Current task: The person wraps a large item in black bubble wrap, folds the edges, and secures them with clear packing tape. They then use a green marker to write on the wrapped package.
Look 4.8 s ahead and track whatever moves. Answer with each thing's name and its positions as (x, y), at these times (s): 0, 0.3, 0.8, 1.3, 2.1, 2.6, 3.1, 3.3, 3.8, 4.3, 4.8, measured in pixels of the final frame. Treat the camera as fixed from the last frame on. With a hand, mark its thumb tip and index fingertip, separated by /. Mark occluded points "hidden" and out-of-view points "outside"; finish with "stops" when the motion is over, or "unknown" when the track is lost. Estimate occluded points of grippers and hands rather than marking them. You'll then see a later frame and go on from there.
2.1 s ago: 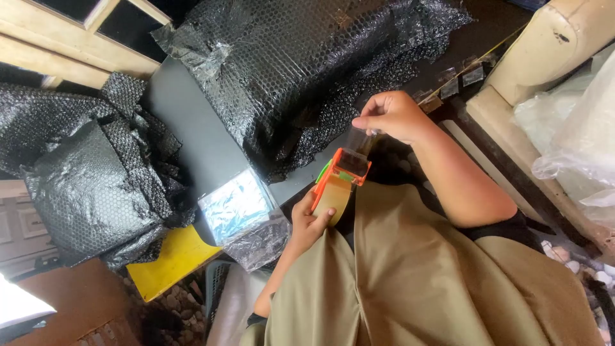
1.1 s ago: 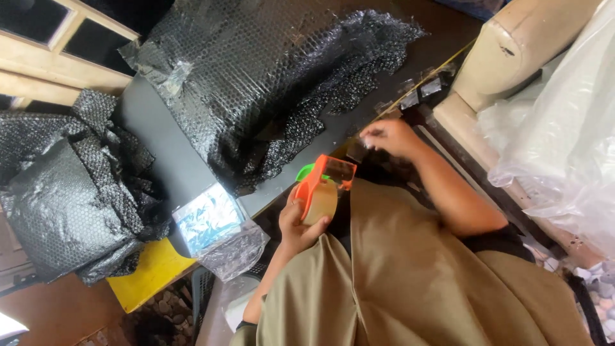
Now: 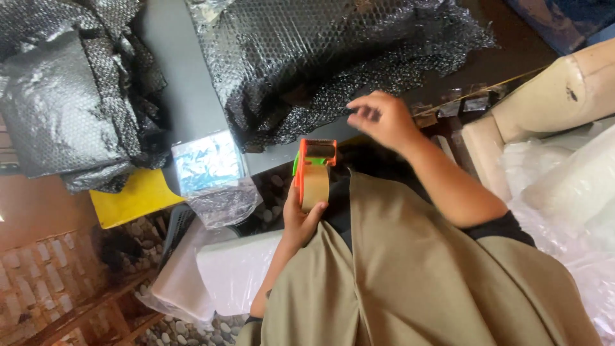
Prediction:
orange and green tape dispenser with tape roll: (313, 174) (295, 169) (278, 167) (291, 167) (305, 168) (306, 169) (300, 166) (299, 167) (303, 163) (296, 160) (280, 168)
strip of clear tape: hidden hidden hidden (301, 155) (338, 145) (346, 158) (369, 144) (369, 135) (364, 137) (356, 141) (356, 141)
left hand: (327, 201)/(299, 171) (309, 196)/(292, 187) (288, 191)/(272, 183) (288, 197)/(274, 187) (300, 193)/(288, 188) (305, 197)/(293, 191) (294, 193)/(276, 192) (293, 193)/(275, 192) (305, 191)/(293, 170) (302, 189)/(290, 182) (287, 194)/(270, 192)
right hand: (349, 120)/(351, 109) (310, 148)/(314, 144) (285, 163)/(293, 161) (317, 146)/(325, 150) (329, 137)/(338, 142) (339, 149)/(349, 156) (365, 136)/(372, 133) (364, 131)/(370, 127) (354, 111)/(365, 103) (313, 141)/(317, 138) (286, 168)/(294, 166)

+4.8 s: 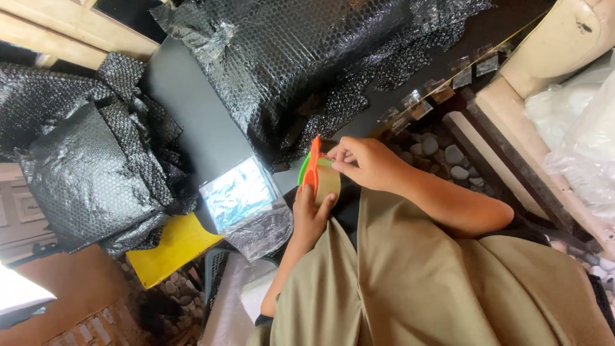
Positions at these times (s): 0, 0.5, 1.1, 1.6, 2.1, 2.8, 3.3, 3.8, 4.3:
orange and green tape dispenser with tape roll: (320, 173) (319, 187) (339, 180) (351, 175) (330, 183) (315, 182) (194, 184) (203, 189) (212, 184)
large package in black bubble wrap: (307, 53) (307, 53) (307, 53) (307, 53) (307, 53) (307, 53) (307, 53) (307, 53) (313, 28)
strip of clear tape: hidden (327, 164) (362, 133) (368, 143) (366, 165) (370, 140) (372, 134) stops
left hand: (333, 196)/(316, 200) (329, 214)/(311, 211) (340, 203)/(326, 205) (360, 196)/(342, 201) (345, 210)/(331, 208) (316, 206)/(305, 211) (229, 182)/(224, 193) (242, 177)/(228, 173) (343, 93)/(340, 78)
right hand: (334, 165)/(342, 161) (330, 172)/(337, 172) (369, 119)/(379, 120) (359, 142)/(364, 142) (363, 166)/(368, 165) (368, 135)/(376, 124) (383, 173)/(388, 172) (360, 166)/(361, 167) (371, 59)/(370, 55)

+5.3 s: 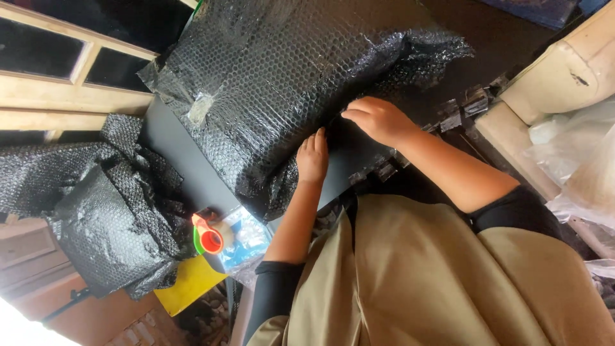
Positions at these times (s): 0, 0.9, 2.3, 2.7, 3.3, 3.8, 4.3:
large package in black bubble wrap: (288, 85) (303, 81) (314, 85) (303, 81) (302, 85) (307, 83) (299, 80)
strip of clear tape: hidden hidden (457, 108) (326, 139) (309, 123) (312, 121) (295, 119)
left hand: (324, 137)/(322, 128) (311, 125)/(306, 121) (309, 128)/(301, 126) (308, 127)/(302, 123) (304, 128)/(302, 122) (307, 123)/(301, 123) (295, 125)/(283, 119)
right hand: (348, 118)/(344, 115) (363, 84)/(350, 77) (467, 107)/(465, 107) (334, 144)/(336, 134) (316, 124)/(321, 102) (319, 129)/(322, 130) (304, 122)/(302, 117)

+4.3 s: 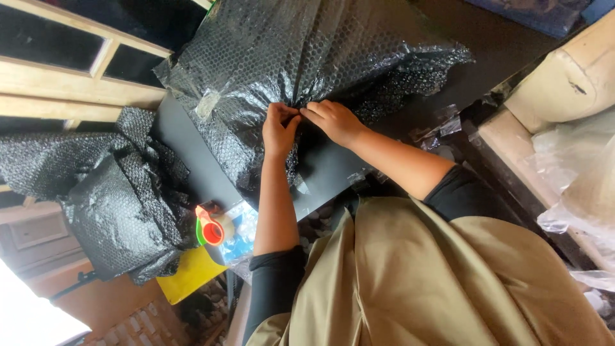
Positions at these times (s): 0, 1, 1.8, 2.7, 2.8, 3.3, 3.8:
large package in black bubble wrap: (298, 67) (282, 88) (266, 98) (270, 92) stops
left hand: (299, 117)/(287, 111) (253, 195)/(246, 192) (265, 186)/(263, 174) (245, 177)/(237, 184) (242, 177)/(241, 179) (239, 175)/(239, 173) (241, 175)/(240, 174)
right hand: (307, 114)/(305, 110) (277, 185)/(258, 181) (268, 184)/(260, 183) (262, 158)/(258, 154) (261, 159)/(257, 154) (383, 113)/(385, 108) (450, 122)/(452, 125)

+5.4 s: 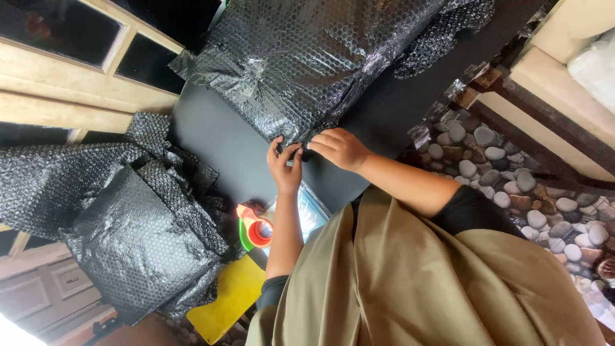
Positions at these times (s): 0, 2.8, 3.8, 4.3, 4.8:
large package in black bubble wrap: (322, 53) (338, 17) (332, 23) (340, 13) (343, 13)
left hand: (299, 148)/(298, 145) (337, 119)/(318, 120) (450, 36)/(452, 29) (451, 17)/(447, 16) (414, 49)/(415, 50)
right hand: (308, 146)/(310, 144) outside (458, 29)/(442, 17) outside/(457, 1) outside

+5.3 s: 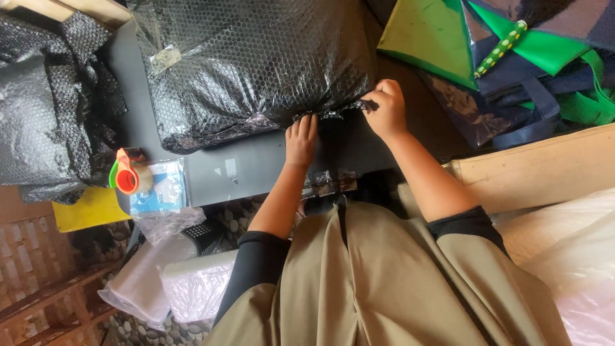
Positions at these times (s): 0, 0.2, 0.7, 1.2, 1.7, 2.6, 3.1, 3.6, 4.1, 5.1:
large package in black bubble wrap: (252, 60) (254, 60) (254, 59) (258, 60) (253, 67) (249, 58) (251, 53) (253, 44) (255, 42) (223, 98)
strip of clear tape: (346, 181) (346, 181) (346, 181) (346, 181) (346, 181) (342, 185) (355, 93) (351, 89) hidden hidden
left hand: (311, 127)/(315, 115) (310, 129)/(313, 120) (311, 126)/(313, 124) (345, 111)/(364, 106) (339, 95)/(355, 94) (339, 92)/(350, 91) (344, 99)/(348, 90) (348, 84)/(339, 80) (319, 90)/(304, 74) (215, 163)/(223, 167)
right hand: (367, 102)/(365, 100) (365, 103)/(365, 100) (367, 101)/(367, 101) (362, 98)/(380, 79) (367, 120)/(376, 124) (347, 180)/(348, 182) (356, 96)/(362, 98) (357, 94)/(372, 96) (348, 85)/(383, 63) (288, 172)/(299, 171)

